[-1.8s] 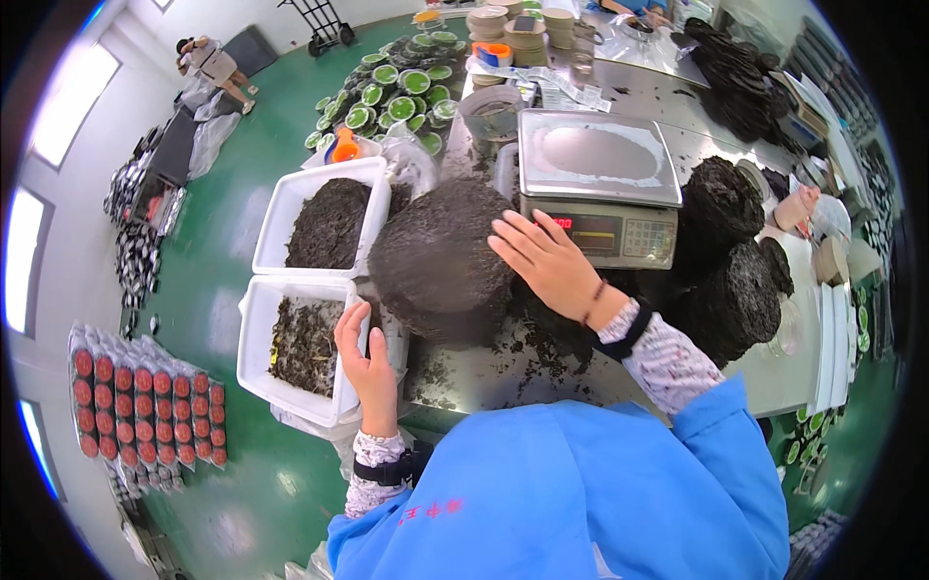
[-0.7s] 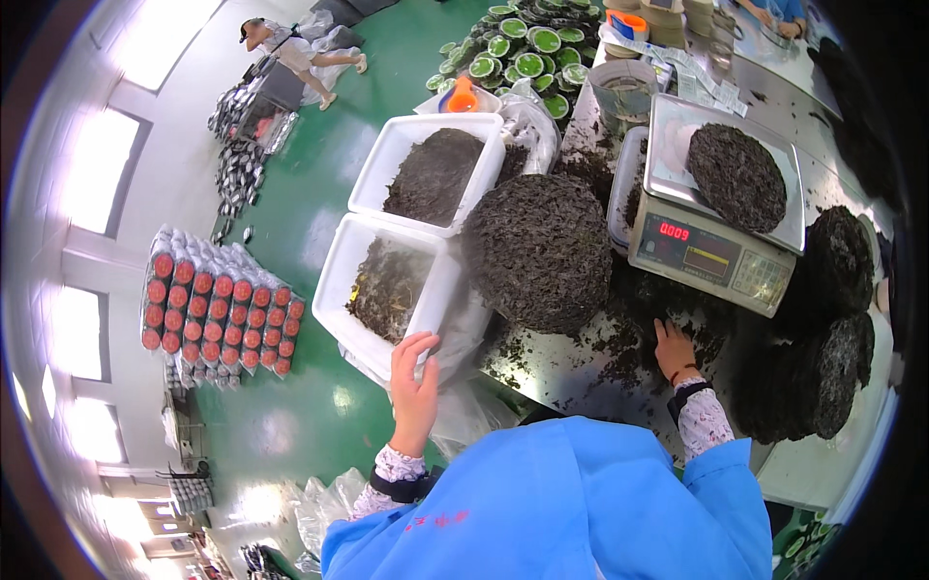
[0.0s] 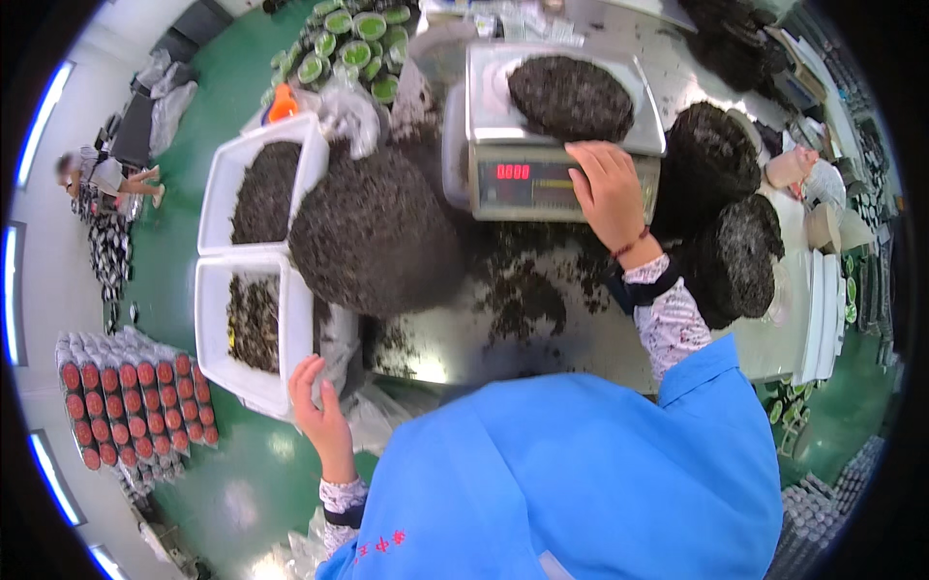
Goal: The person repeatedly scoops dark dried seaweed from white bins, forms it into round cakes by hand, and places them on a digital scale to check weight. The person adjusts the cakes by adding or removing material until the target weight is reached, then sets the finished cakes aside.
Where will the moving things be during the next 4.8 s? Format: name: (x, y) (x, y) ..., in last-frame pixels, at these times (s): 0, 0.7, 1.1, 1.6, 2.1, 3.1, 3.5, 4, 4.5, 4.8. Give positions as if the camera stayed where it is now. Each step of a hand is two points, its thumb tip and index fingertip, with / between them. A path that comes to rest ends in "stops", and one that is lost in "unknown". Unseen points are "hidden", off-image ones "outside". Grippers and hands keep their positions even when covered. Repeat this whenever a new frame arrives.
round dried seaweed cake: (570, 97) (570, 97) (570, 97) (563, 96) (708, 165) (754, 258) stops
round dried seaweed cake: (363, 235) (363, 235) (363, 235) (363, 235) (363, 235) (358, 225) (344, 220) (457, 97) (558, 96) (558, 96)
small dried seaweed scrap: (541, 299) (532, 289) (553, 232) hidden hidden hidden hidden hidden hidden hidden
left hand: (325, 381)/(322, 362) (362, 377)/(364, 359) (367, 362)/(369, 343) (344, 375)/(344, 358) (357, 331)/(362, 316) (331, 277)/(305, 248) (341, 258)/(323, 216) (337, 258)/(325, 229) (327, 283)/(314, 253) (332, 286)/(317, 251)
right hand: (576, 170)/(569, 153) (549, 306)/(553, 291) (586, 241)/(568, 228) (589, 115)/(586, 67) (721, 226)/(722, 187) (406, 290)/(379, 226) (401, 264)/(389, 204) (518, 129)/(508, 116) (556, 167)/(550, 141) (494, 232)/(490, 199)

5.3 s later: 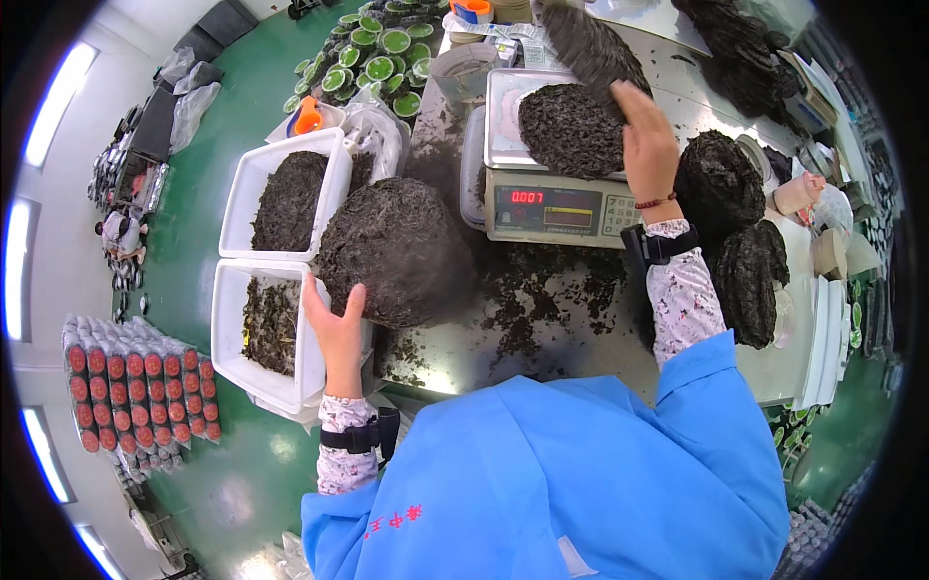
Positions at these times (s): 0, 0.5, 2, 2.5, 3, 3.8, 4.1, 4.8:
round dried seaweed cake: (595, 51) (573, 125) (585, 124) (761, 242) (756, 290) (735, 265) (741, 258) (758, 242)
round dried seaweed cake: (389, 249) (395, 244) (361, 166) (558, 117) (556, 121) (556, 121) (556, 121) (569, 115)
stack of seaweed cakes: (742, 286) (742, 286) (742, 286) (742, 286) (742, 286) (717, 276) (723, 265) (729, 255)
left hand: (357, 287)/(315, 271) (366, 287)/(322, 258) (382, 233)/(350, 195) (556, 186)/(579, 129) (704, 245)/(722, 201) (737, 212)/(730, 157) (741, 208)/(729, 152) (443, 264)/(417, 221)
right hand: (623, 122)/(616, 94) (421, 316)/(402, 253) (526, 182)/(540, 123) (759, 295)/(770, 262) (745, 337)/(771, 315) (706, 330)/(683, 332) (704, 334)/(686, 338) (566, 187)/(568, 136)

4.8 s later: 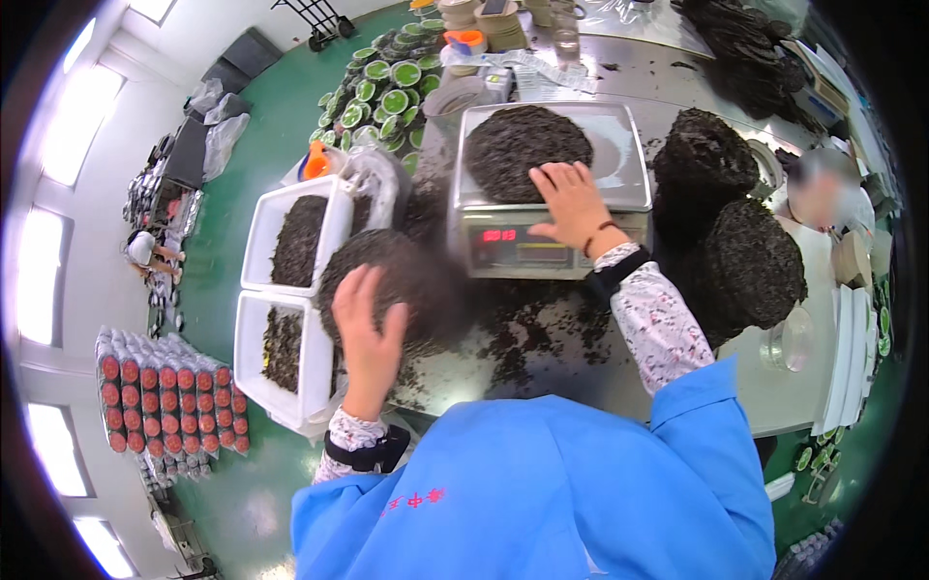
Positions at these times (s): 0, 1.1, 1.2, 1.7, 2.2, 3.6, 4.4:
round dried seaweed cake: (527, 152) (513, 440) stops
round dried seaweed cake: (379, 287) (379, 287) (379, 287) (375, 294) (427, 194) (450, 154) (476, 184)
left hand: (403, 310)/(378, 273) (369, 325)/(325, 292) (364, 325)/(326, 290) (336, 317)/(333, 294) (371, 319)/(330, 292) (327, 297)/(321, 280) (345, 322)/(344, 280)
right hand: (538, 224)/(533, 172) (385, 361)/(374, 309) (379, 352)/(373, 302) (395, 349)/(384, 314) (480, 209)/(490, 171) (514, 182)/(522, 153) (382, 362)/(374, 296)

